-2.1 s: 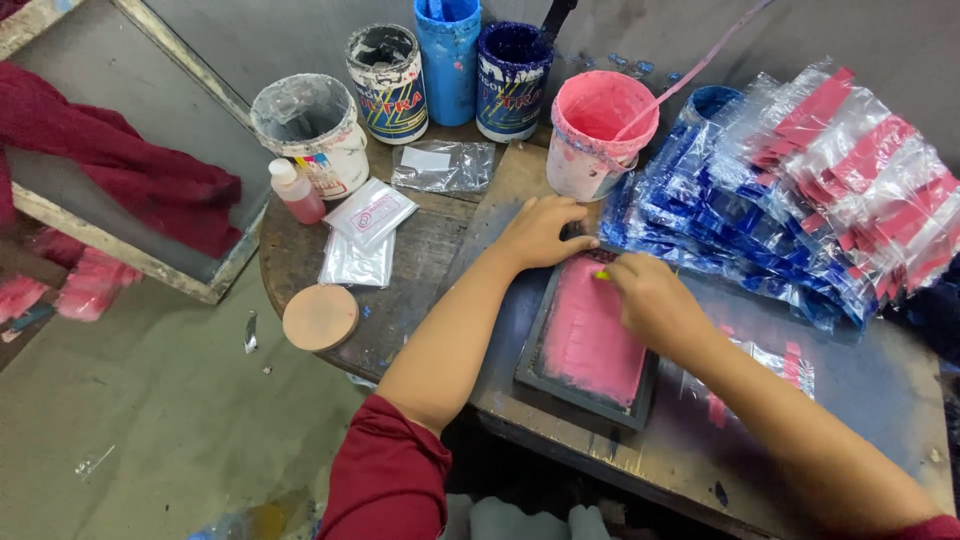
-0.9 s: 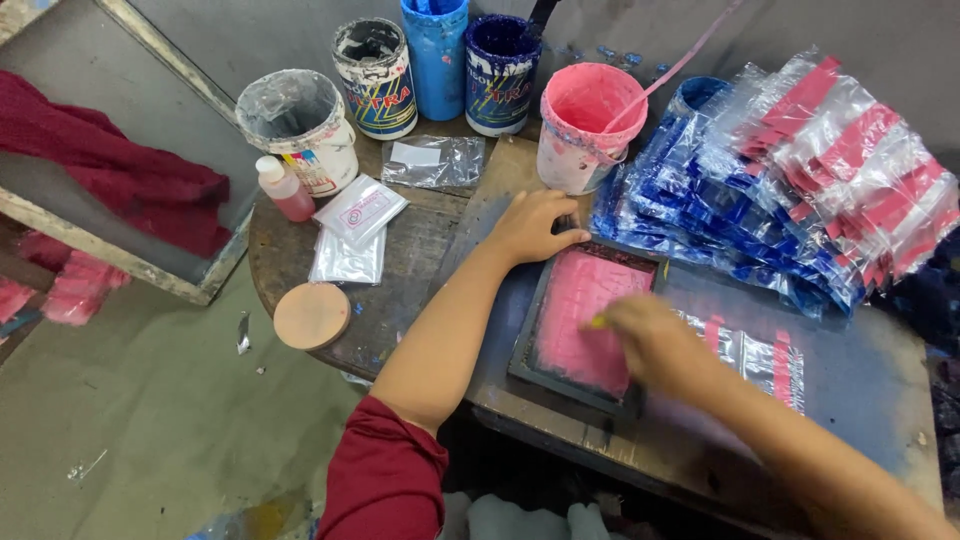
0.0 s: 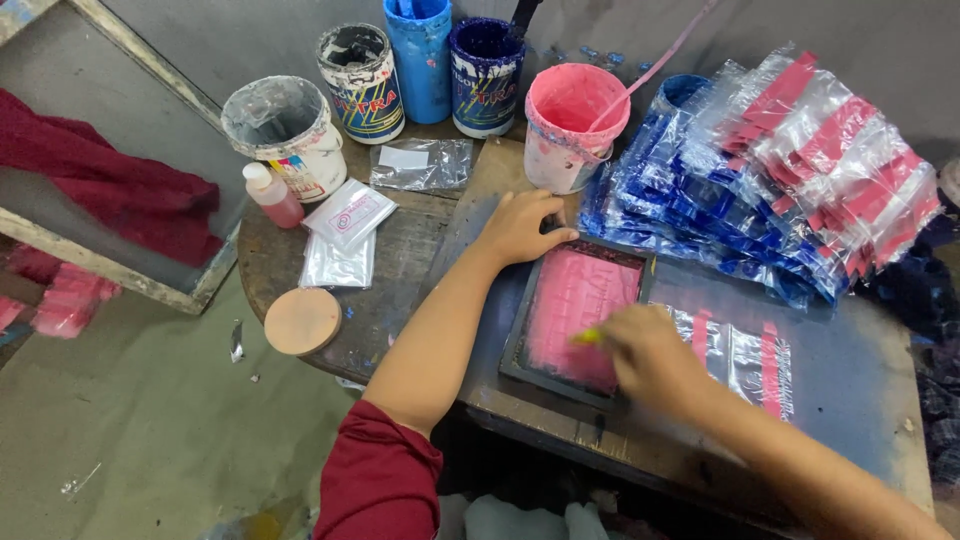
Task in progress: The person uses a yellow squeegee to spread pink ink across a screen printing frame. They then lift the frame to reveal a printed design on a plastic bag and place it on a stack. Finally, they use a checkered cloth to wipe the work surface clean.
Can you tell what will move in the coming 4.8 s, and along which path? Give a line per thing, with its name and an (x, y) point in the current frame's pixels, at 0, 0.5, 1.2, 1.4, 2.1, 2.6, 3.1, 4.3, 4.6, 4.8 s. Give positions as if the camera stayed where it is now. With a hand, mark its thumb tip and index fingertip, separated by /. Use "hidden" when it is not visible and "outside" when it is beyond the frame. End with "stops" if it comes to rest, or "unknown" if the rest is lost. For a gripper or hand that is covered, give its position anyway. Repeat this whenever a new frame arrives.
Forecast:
yellow squeegee: (588, 337) (564, 358) (592, 316) (580, 363) (578, 352) (581, 290) (590, 261) (571, 343) (609, 264) (601, 307)
right hand: (609, 350)/(596, 349) (579, 371)/(570, 359) (613, 330)/(599, 325) (606, 367)/(592, 368) (602, 359)/(583, 356) (597, 304)/(578, 291) (601, 270)/(591, 263) (594, 351)/(575, 351) (623, 269)/(614, 267) (614, 321)/(606, 320)

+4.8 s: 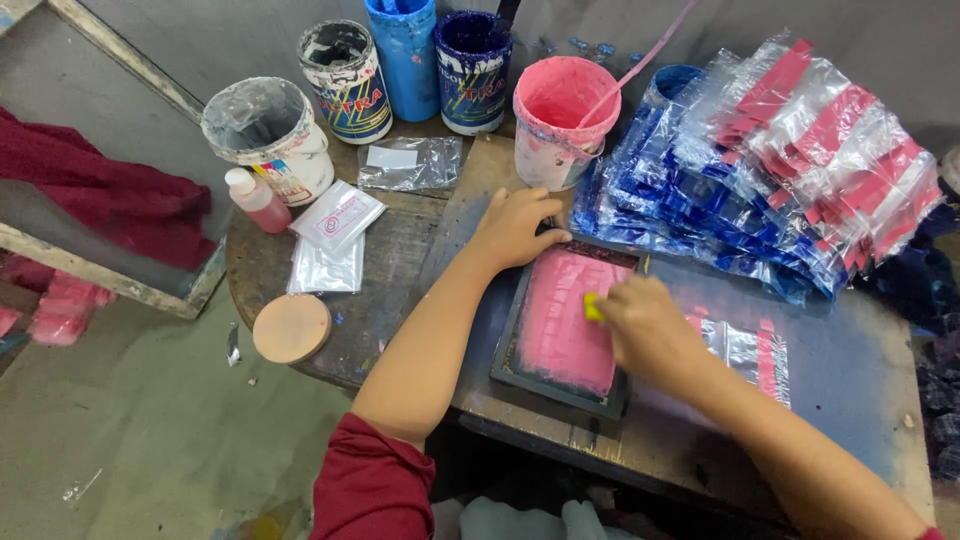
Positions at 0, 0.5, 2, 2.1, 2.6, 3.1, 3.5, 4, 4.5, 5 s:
yellow squeegee: (594, 307) (601, 274) (583, 271) (573, 279) (583, 288) (598, 289) (587, 334) (582, 328) (593, 274) (570, 307)
right hand: (608, 322)/(600, 321) (611, 286)/(603, 281) (597, 278)/(588, 271) (587, 289)/(574, 280) (601, 302)/(587, 295) (619, 299)/(604, 296) (611, 338)/(595, 347) (610, 341)/(593, 344) (610, 285)/(598, 279) (592, 317)/(576, 317)

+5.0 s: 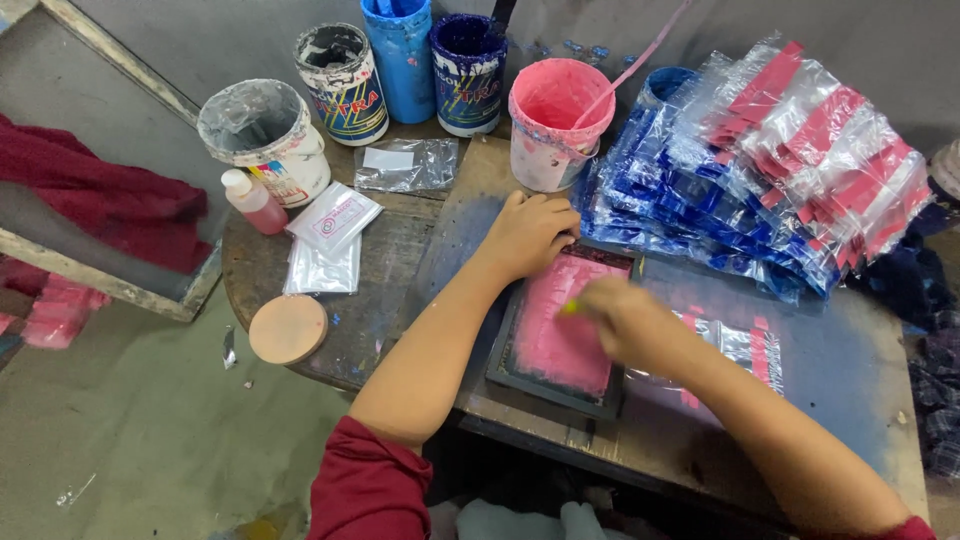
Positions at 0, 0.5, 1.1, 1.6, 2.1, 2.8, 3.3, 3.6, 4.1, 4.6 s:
yellow squeegee: (570, 307) (552, 342) (644, 261) (737, 278) (827, 270) stops
left hand: (571, 241)/(569, 231) (573, 242)/(570, 231) (551, 230)/(545, 221) (540, 256)/(514, 265) (546, 267)/(518, 278) (545, 266)/(520, 278) (539, 267)/(516, 279) stops
right hand: (592, 317)/(575, 318) (582, 349)/(558, 341) (625, 247)/(613, 237) (648, 248)/(641, 242) (659, 319)/(666, 318) stops

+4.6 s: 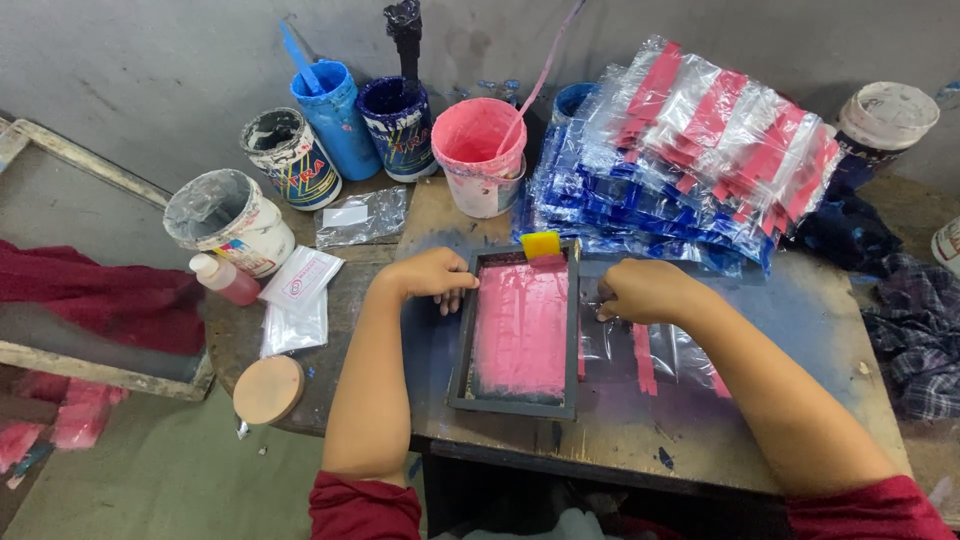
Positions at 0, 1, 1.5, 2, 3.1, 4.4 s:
small black screen printing frame: (518, 330) (518, 318) (517, 316) (513, 314) (453, 313) (419, 327)
left hand: (476, 285)/(465, 300) (470, 279)/(462, 293) (470, 275)/(460, 290) (468, 275)/(457, 289) (425, 262)/(402, 277) (502, 299)/(496, 290)
right hand: (606, 316)/(614, 310) (605, 317)/(613, 311) (604, 317)/(614, 312) (603, 317)/(615, 313) (538, 297)/(523, 292) (754, 314)/(745, 305)

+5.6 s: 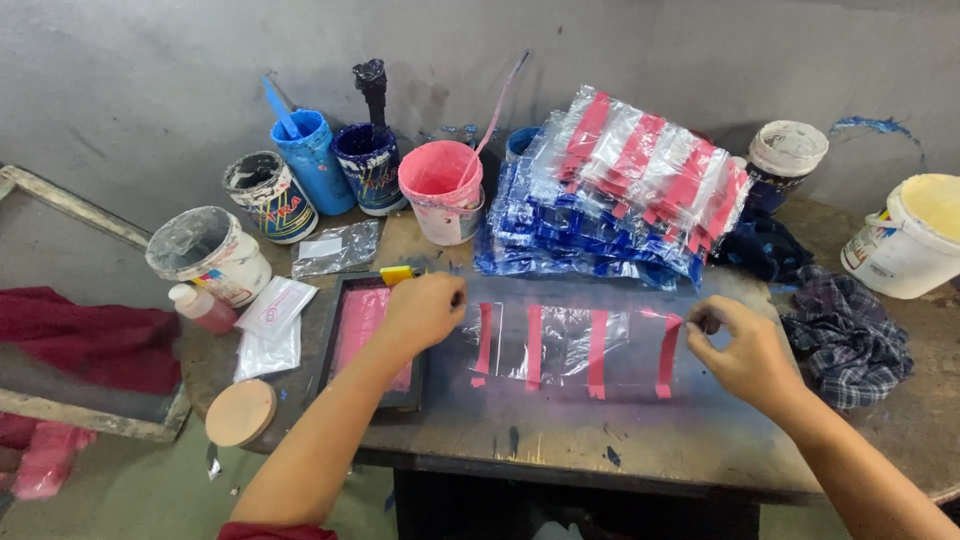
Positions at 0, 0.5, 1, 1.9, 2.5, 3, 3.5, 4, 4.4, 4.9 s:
clear plastic bag with pink stripes: (570, 345) (650, 177) (667, 156) (652, 153) stops
dark checkered cloth: (845, 336) (845, 336) (845, 336) (850, 317) (804, 322) (801, 312) (789, 307) (792, 303) (792, 308) (800, 313)
left hand: (462, 306)/(458, 307) (517, 99)/(527, 100) (583, 72)/(600, 83) (566, 342)/(556, 330) (565, 335)/(565, 343) (560, 340)/(558, 343) (560, 336)/(559, 339) (560, 326)/(567, 320) (561, 322)/(567, 316) (565, 317)/(566, 316)
right hand: (692, 329)/(689, 331) (785, 191)/(791, 184) (789, 180)/(777, 175) (818, 348)/(836, 360) (650, 300)/(642, 289) (668, 332)/(656, 331) (654, 322)/(642, 319) (651, 319)/(637, 317) (652, 304)/(640, 302) (656, 305)/(645, 300)

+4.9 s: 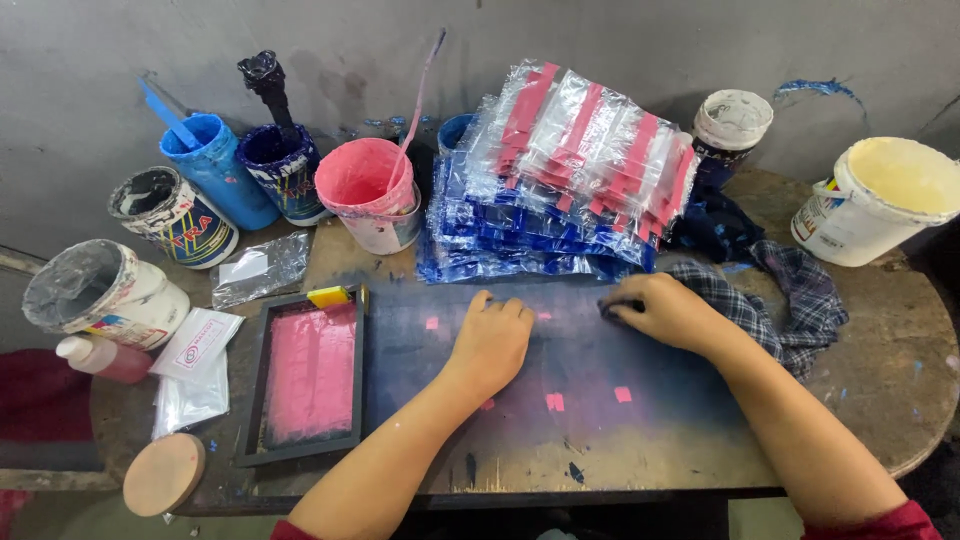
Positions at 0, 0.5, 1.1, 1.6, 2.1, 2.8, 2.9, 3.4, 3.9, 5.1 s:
dark checkered cloth: (759, 310) (747, 316) (719, 316) (717, 319) (720, 318) (723, 322) (721, 319) (726, 319) (747, 319) (745, 368)
left hand: (519, 329)/(520, 328) (517, 327)/(521, 324) (538, 334)/(526, 302) (545, 345)/(526, 299) (543, 347)/(527, 300) (543, 348)/(528, 295) (542, 347)/(527, 297) (541, 347)/(527, 299) (542, 347)/(533, 302) (532, 345)/(561, 329)
right hand: (612, 309)/(601, 304) (590, 318)/(579, 308) (583, 340)/(555, 336) (582, 326)/(550, 324) (585, 309)/(551, 304) (597, 327)/(560, 330) (606, 328)/(564, 335) (602, 333)/(557, 336) (643, 320)/(598, 310) (678, 455)/(630, 407)

